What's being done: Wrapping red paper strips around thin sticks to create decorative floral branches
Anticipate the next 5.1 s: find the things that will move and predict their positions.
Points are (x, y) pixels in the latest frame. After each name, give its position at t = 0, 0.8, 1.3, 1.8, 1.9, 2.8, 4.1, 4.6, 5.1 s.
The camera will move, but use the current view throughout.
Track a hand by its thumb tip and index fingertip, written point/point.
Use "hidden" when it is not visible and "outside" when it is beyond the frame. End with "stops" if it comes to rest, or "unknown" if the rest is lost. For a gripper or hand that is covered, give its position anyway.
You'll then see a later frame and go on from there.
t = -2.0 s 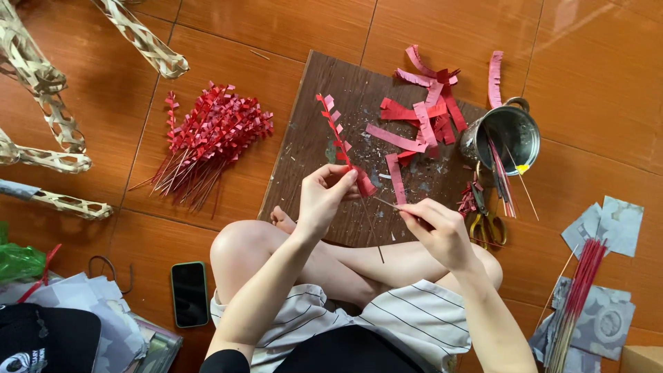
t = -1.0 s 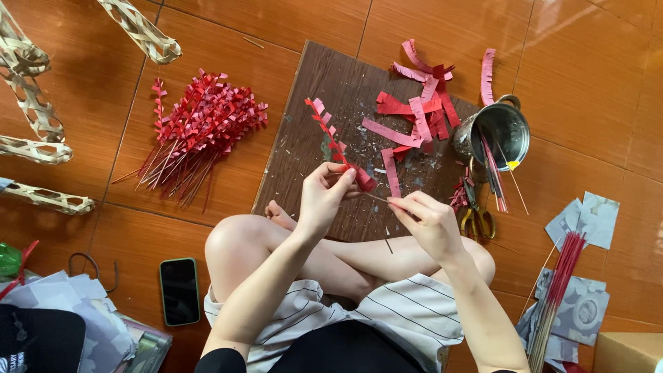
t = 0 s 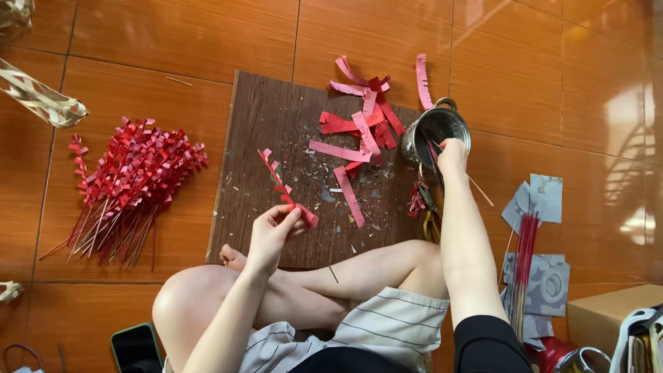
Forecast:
stick wrapped in red fringed paper: (287, 197) (235, 189) (243, 193) (254, 191) (257, 189) (253, 188) (138, 175) hidden hidden
left hand: (299, 210)/(299, 210) (252, 197)/(251, 193) (255, 206)/(264, 199) (264, 217)/(275, 213) (268, 221)/(279, 218) (275, 220)/(279, 215) (137, 222)/(134, 219) (205, 192)/(203, 211) (297, 243)/(294, 228)
right hand: (447, 153)/(439, 148) (297, 233)/(294, 230) (290, 243)/(287, 243) (291, 246)/(281, 252) (293, 249)/(284, 256) (290, 254)/(291, 243) (313, 260)/(302, 260) (358, 217)/(357, 211) (339, 199)/(346, 198)

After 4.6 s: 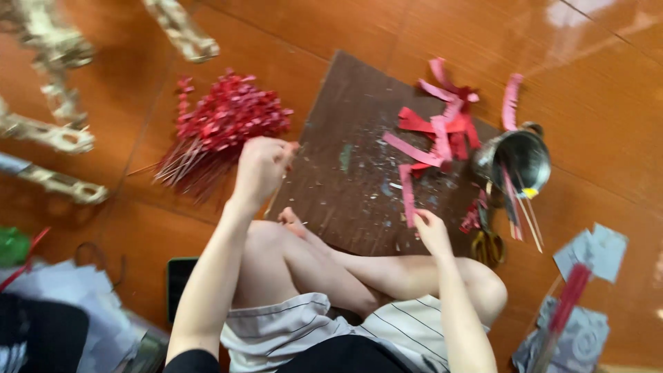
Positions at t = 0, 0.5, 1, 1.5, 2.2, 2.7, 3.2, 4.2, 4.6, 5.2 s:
red fringed paper strip: (407, 195) (403, 199) (376, 202) (380, 189) (378, 188) (379, 185) (372, 180) (351, 167) (359, 175) (363, 185)
thin red stick: hidden hidden hidden hidden hidden (517, 173) (513, 179) (364, 206) (369, 211) (371, 214)
left hand: (294, 151)/(287, 167) (351, 223)/(350, 209) (373, 188)/(372, 184) (376, 188)/(377, 180) (371, 185)/(371, 178) (372, 182)/(374, 176) (367, 173)/(369, 170) (347, 168)/(346, 163) (348, 170)/(351, 165) (352, 178)/(356, 172)
right hand: (412, 215)/(412, 210) (397, 194)/(403, 195) (365, 211)/(369, 201) (527, 206)/(531, 209) (510, 198)/(507, 200) (527, 191)/(525, 190) (516, 197)/(512, 193) (379, 245)/(371, 237) (384, 243)/(378, 236) (385, 246)/(377, 239)

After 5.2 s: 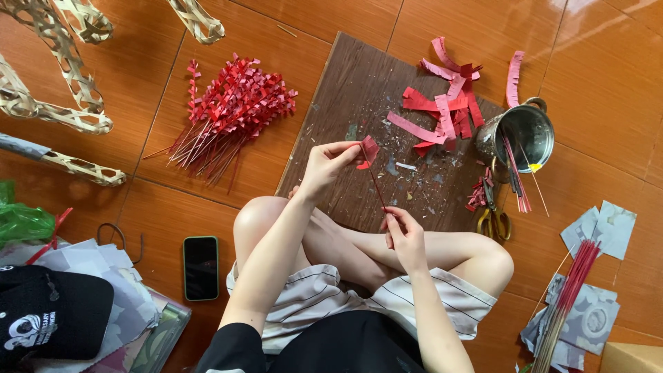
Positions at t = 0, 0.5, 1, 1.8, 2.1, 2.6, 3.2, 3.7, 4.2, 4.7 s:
red fringed paper strip: (368, 151) (370, 151) (369, 153) (369, 153) (366, 152) (369, 160) (366, 160) (368, 161) (376, 160) (374, 170)
left hand: (357, 148)/(361, 143) (356, 150)/(362, 141) (359, 151)/(363, 146) (359, 151)/(361, 146) (354, 150)/(356, 146) (355, 150)/(359, 148) (359, 148)/(358, 148) (357, 146)/(358, 146) (369, 161)/(368, 149) (373, 162)/(371, 155)
right hand: (391, 217)/(382, 210) (394, 217)/(384, 210) (392, 218)/(384, 211) (396, 218)/(392, 210) (393, 218)/(393, 210) (387, 218)/(386, 213) (379, 221)/(369, 216) (378, 217)/(378, 214) (380, 218)/(379, 215) (376, 218)/(373, 215)

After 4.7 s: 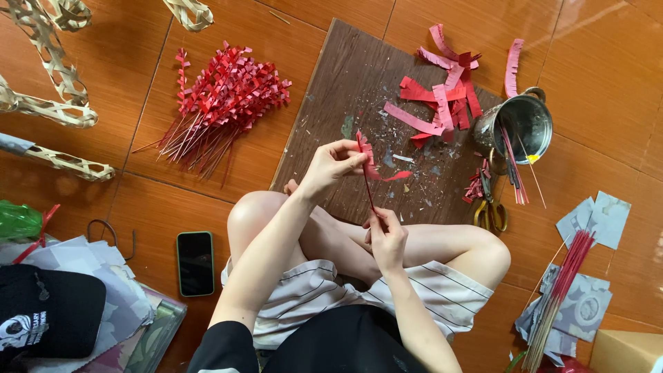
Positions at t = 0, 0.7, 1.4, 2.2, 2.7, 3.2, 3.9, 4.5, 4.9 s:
red fringed paper strip: (371, 164) (376, 164) (370, 159) (374, 147) (374, 139) (364, 140) (360, 134) (362, 127) (363, 125)
thin red stick: (368, 184) (372, 180) (369, 173) (372, 164) (372, 157) (367, 158) (364, 153) (365, 146) (366, 144)
left hand: (369, 155)/(368, 148) (372, 158)/(374, 156) (370, 159)/(370, 154) (372, 164)/(375, 159) (372, 165)/(374, 162) (371, 168)/(369, 163) (371, 165)/(367, 164) (371, 156)/(368, 158) (372, 154)/(368, 155)
right hand: (373, 213)/(370, 210) (374, 210)/(365, 207) (371, 210)/(361, 207) (375, 210)/(365, 210) (373, 207)/(367, 205) (374, 208)/(367, 204) (505, 167)/(501, 166) (521, 166)/(526, 165) (535, 160)/(534, 162)

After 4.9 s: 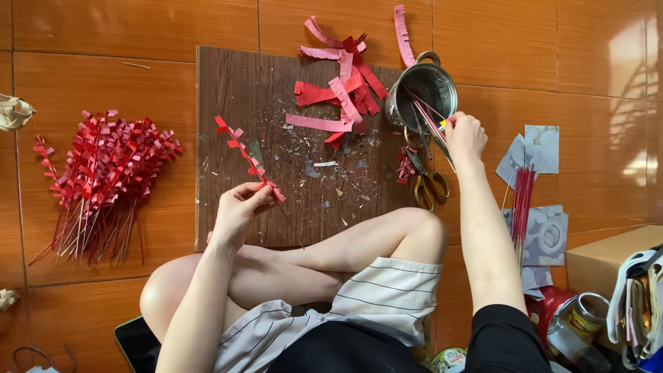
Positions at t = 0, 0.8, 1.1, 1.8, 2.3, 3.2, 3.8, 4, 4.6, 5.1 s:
red fringed paper strip: (251, 160) (232, 157) (232, 158) (233, 159) (232, 160) (213, 163) (218, 152) (228, 144) (232, 143) (199, 145)
thin red stick: (262, 178) (247, 173) (247, 177) (248, 177) (246, 178) (228, 175) (235, 168) (241, 163) (246, 164) (212, 167)
thin glue applicator stick: (430, 110) (366, 204) (319, 219) (320, 214) (398, 158) hidden hidden hidden hidden hidden
left hand: (272, 186)/(269, 188) (257, 182)/(256, 179) (256, 187)/(257, 184) (260, 189)/(260, 186) (256, 186)/(255, 183) (240, 180)/(238, 179) (253, 188)/(251, 178) (262, 193)/(259, 177) (265, 196)/(254, 174) (232, 214)/(226, 184)
right hand: (449, 123)/(449, 125) (393, 223)/(388, 214) (366, 238)/(360, 230) (368, 235)/(363, 227) (426, 191)/(422, 186) (280, 231)/(280, 224) (287, 221)/(282, 222) (289, 225)/(279, 231) (293, 231)/(276, 242) (288, 235)/(255, 255)

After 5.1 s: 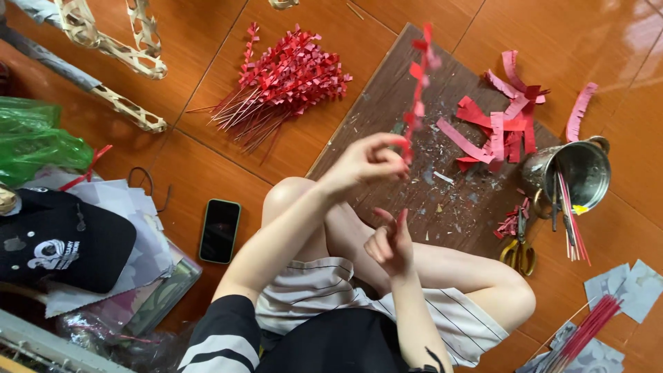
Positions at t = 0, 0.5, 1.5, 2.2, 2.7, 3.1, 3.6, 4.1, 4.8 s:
red fringed paper strip: (497, 135) (497, 135) (446, 172) (400, 161) (387, 158) (385, 164) (393, 160) (394, 163) (388, 165)
thin red stick: hidden hidden hidden hidden hidden hidden hidden (578, 192) (545, 204)
left hand: (403, 168)/(407, 142) (281, 89)/(270, 93) (445, 169)/(439, 179) (418, 159)/(411, 136) (406, 161)/(405, 157) (402, 161)/(405, 159) (412, 151)/(416, 157) (415, 154)/(417, 155) (400, 145)/(402, 145)
right hand: (406, 214)/(376, 212) (454, 241)/(435, 234) (453, 182)/(456, 183) (647, 328)/(654, 294) unknown

